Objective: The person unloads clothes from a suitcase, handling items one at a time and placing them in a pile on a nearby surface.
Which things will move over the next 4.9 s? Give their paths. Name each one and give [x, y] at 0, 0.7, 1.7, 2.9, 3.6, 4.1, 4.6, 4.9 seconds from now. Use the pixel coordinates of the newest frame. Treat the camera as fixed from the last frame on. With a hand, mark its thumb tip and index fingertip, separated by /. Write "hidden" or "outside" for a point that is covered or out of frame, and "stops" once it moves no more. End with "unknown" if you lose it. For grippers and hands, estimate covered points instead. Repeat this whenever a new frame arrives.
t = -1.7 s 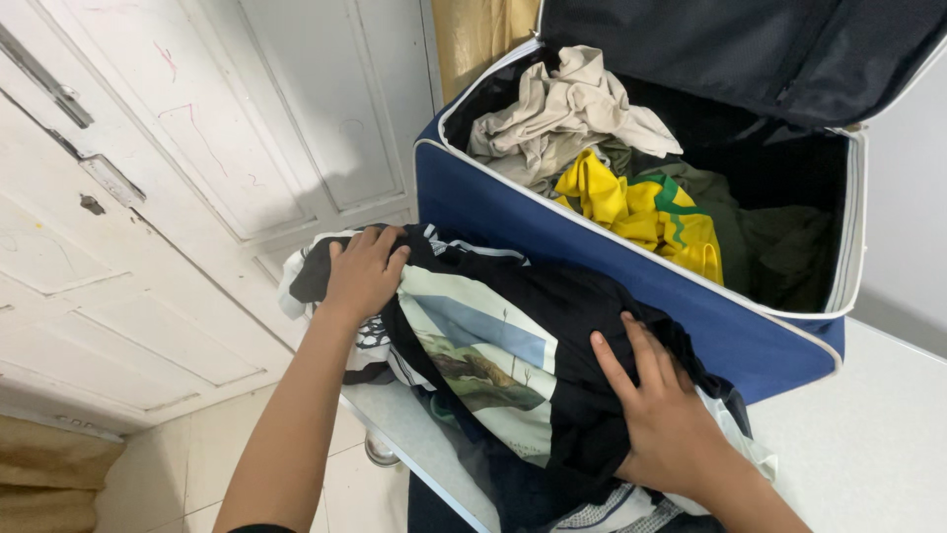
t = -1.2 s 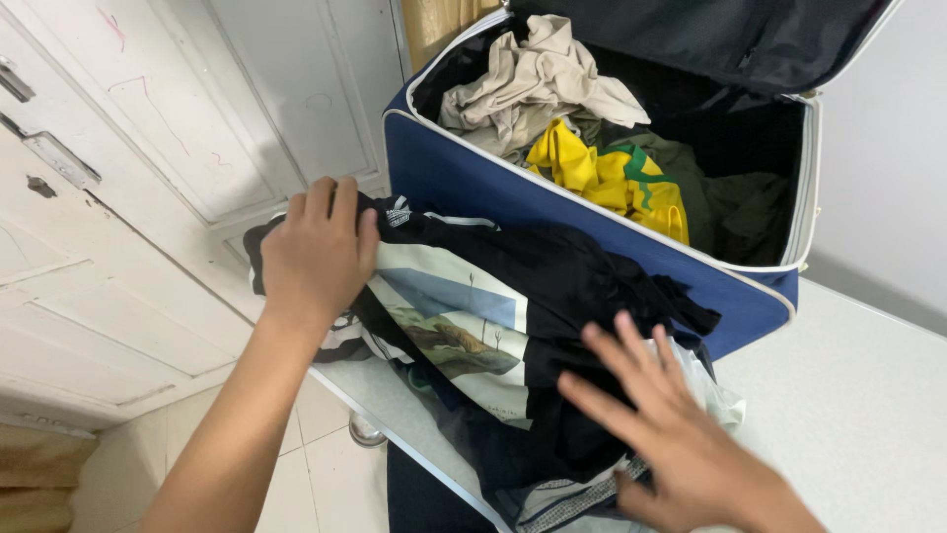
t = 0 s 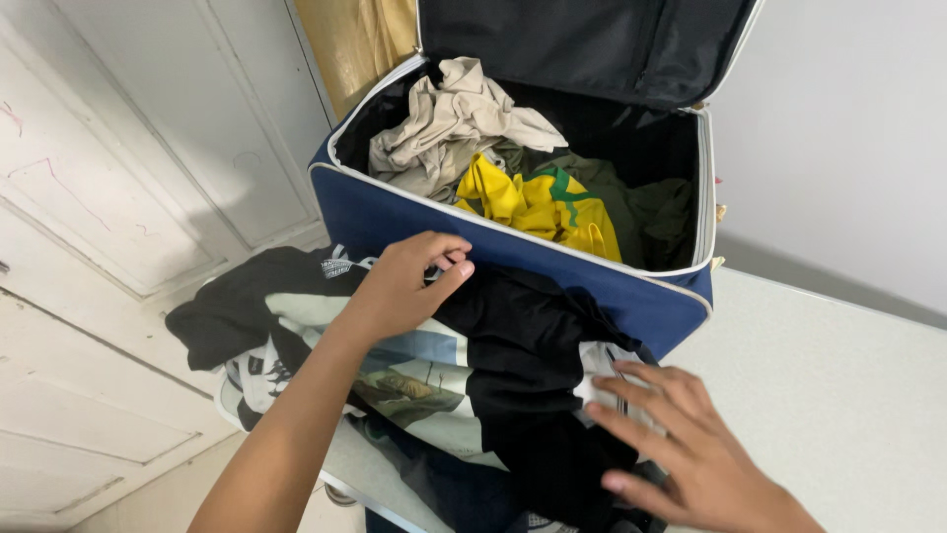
beige garment: [456, 118] [477, 109] [571, 220] [496, 384] [488, 359] [482, 350] [491, 364] [477, 364]
left hand: [468, 270]/[466, 248] [454, 156]/[423, 90] [630, 324]/[654, 179] [300, 321]/[315, 233] [283, 233]/[297, 193] [356, 253]/[360, 224] [391, 277]/[374, 244] [383, 277]/[369, 241]
right hand: [600, 475]/[587, 408] [575, 234]/[597, 196] [629, 253]/[663, 192] [574, 416]/[557, 334] [617, 429]/[645, 371] [641, 432]/[663, 340] [644, 492]/[651, 404] [646, 446]/[658, 390]

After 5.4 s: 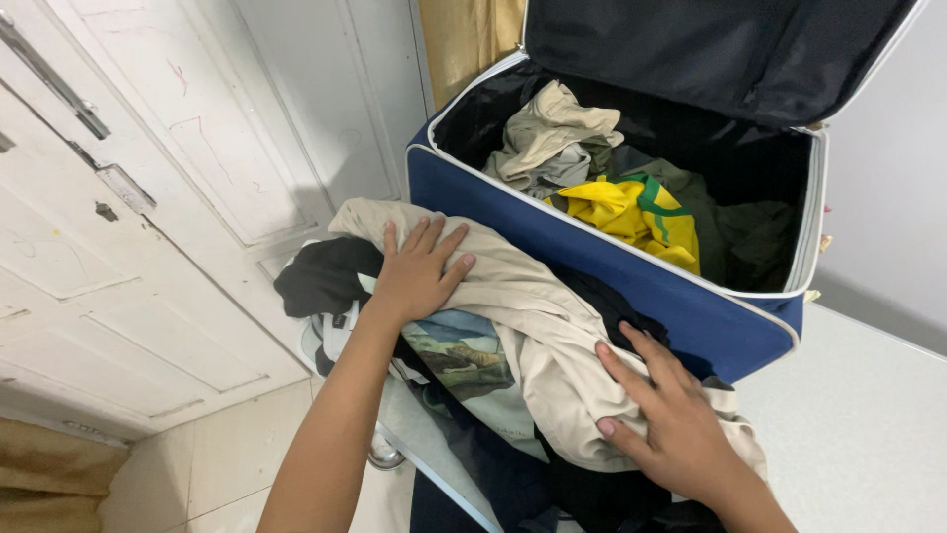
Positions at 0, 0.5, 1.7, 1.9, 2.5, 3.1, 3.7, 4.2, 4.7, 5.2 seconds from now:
yellow shirt with green trim: [633, 216] [633, 216] [674, 215] [653, 217] [690, 152] [834, 101] [532, 259] [520, 268] [510, 277] [522, 289]
left hand: [468, 259]/[462, 224] [474, 259]/[468, 235] [635, 218]/[658, 172] [619, 225]/[618, 219] [700, 76]/[682, 35] [622, 202]/[635, 155] [345, 188]/[341, 153] [431, 277]/[453, 219] [408, 232]/[429, 208] [424, 249]/[429, 211]
right hand: [599, 422]/[599, 349] [603, 423]/[606, 351] [701, 186]/[701, 157] [675, 274]/[680, 189] [659, 238]/[647, 213] outside [677, 408]/[649, 369] [624, 351]/[634, 265] [622, 363]/[623, 301] [627, 407]/[648, 312]

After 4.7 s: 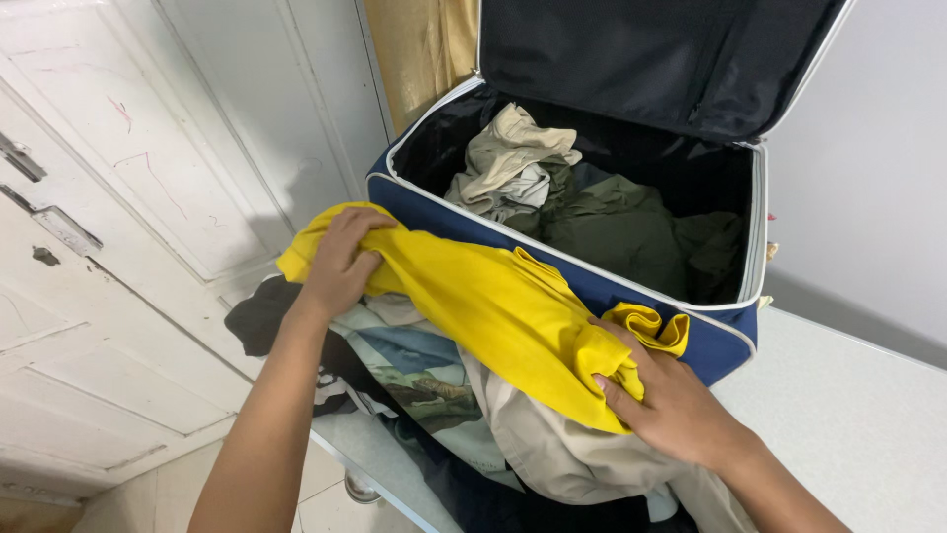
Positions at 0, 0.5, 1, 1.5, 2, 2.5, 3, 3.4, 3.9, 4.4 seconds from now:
yellow shirt with green trim: [481, 303] [493, 315] [540, 313] stops
olive green cargo pants: [614, 232] [614, 232] [614, 232] [629, 230] [618, 235] [647, 181] [748, 153] [729, 143] [566, 127] [551, 173]
left hand: [376, 263]/[396, 238] [394, 279]/[397, 240] [444, 215]/[447, 191] [612, 213]/[612, 181] [622, 211]/[620, 201] [620, 134]/[589, 85] [657, 243]/[653, 132] [719, 239]/[737, 175] [518, 91]/[515, 58] [529, 161]/[489, 84]
right hand: [597, 382]/[594, 319] [604, 428]/[617, 332] [684, 415]/[644, 336] [649, 191]/[649, 171] [618, 259]/[612, 181] [726, 145]/[709, 112] [887, 82]/[887, 48] [841, 88]/[866, 40] [660, 225]/[716, 103] [580, 257]/[577, 196]

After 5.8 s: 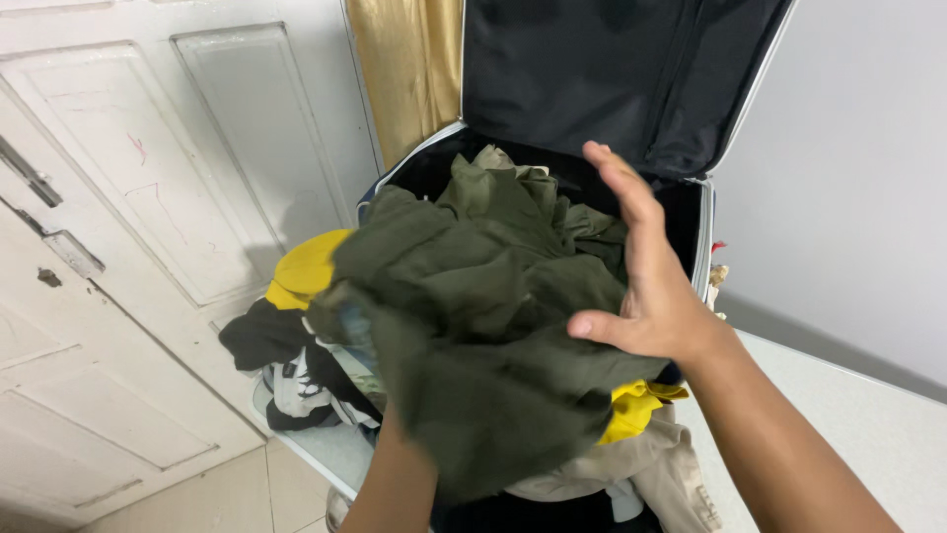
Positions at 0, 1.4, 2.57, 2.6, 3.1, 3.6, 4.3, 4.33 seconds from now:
olive green cargo pants: [481, 318] [443, 320] [529, 338] [527, 334] [537, 339] [584, 321] [482, 320] [478, 321]
left hand: [383, 304]/[418, 278] [415, 324]/[410, 298] [474, 342]/[452, 327] [473, 343]/[450, 330] [464, 339]/[462, 299] [597, 270]/[542, 143] [345, 277]/[352, 252] [348, 297]/[359, 267]
right hand: [557, 335]/[576, 189] [499, 383]/[473, 300] [534, 247]/[545, 221] [526, 243]/[541, 215] [569, 175]/[560, 175] [660, 129]/[643, 114] [538, 394]/[537, 323] [531, 399]/[531, 331]

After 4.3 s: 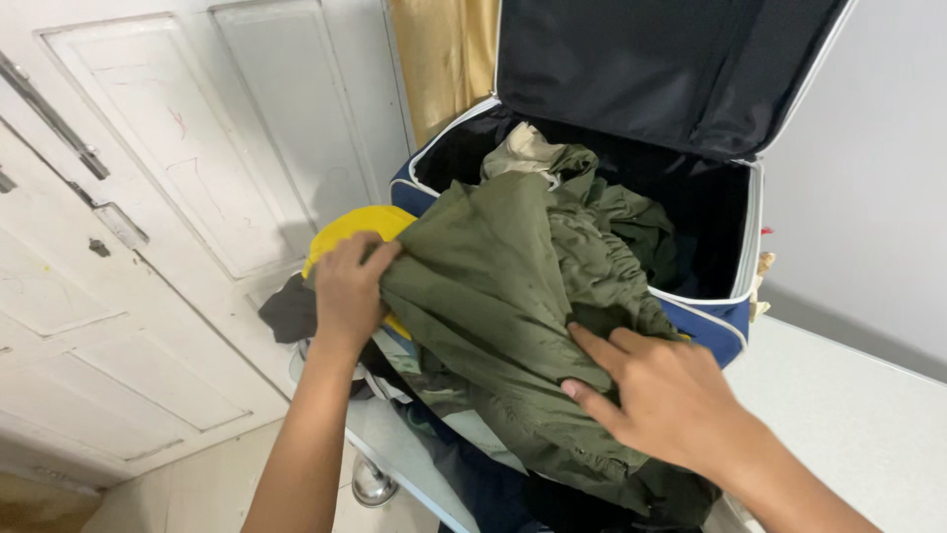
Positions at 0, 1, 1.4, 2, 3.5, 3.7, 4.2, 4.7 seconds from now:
olive green cargo pants: [518, 303] [510, 350] [522, 347] [504, 323] [496, 360] [501, 360] [499, 362] [497, 353]
left hand: [384, 274]/[396, 243] [496, 294]/[471, 275] [490, 293]/[463, 293] [482, 292]/[444, 235] [470, 273]/[448, 243] [481, 278]/[486, 235] [494, 283]/[484, 282] [495, 270]/[488, 243]
right hand: [573, 386]/[574, 316] [552, 316]/[542, 270] [578, 247]/[567, 189] [533, 229]/[503, 161] [549, 322]/[548, 306] [553, 319]/[546, 318] [609, 305]/[580, 294] [637, 429]/[639, 359]

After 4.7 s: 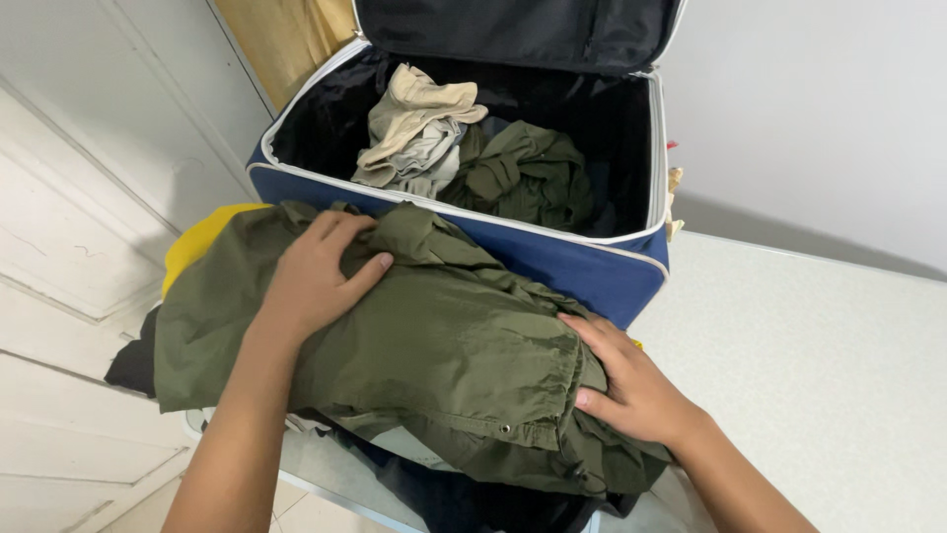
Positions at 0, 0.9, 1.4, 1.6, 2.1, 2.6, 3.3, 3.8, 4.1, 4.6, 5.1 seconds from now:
olive green shirt: [525, 175] [525, 175] [525, 175] [525, 175] [525, 175] [525, 175] [513, 187] [523, 84] outside [487, 93] [392, 335]
left hand: [383, 258]/[370, 227] [425, 219]/[406, 198] [502, 249]/[495, 220] [501, 253]/[497, 223] [507, 180]/[496, 165] [482, 208]/[526, 162] [506, 161]/[516, 146] [490, 101]/[471, 42] [512, 178]/[487, 79] [99, 70]/[37, 22] [186, 347]/[183, 268]
right hand: [571, 398]/[563, 319] [583, 395]/[582, 337] [591, 288]/[595, 229] [589, 289]/[591, 233] [588, 274]/[596, 216] [593, 174]/[592, 157] [543, 229]/[535, 185] [549, 76]/[542, 62] outside [718, 121]/[727, 34] [524, 395]/[503, 309]

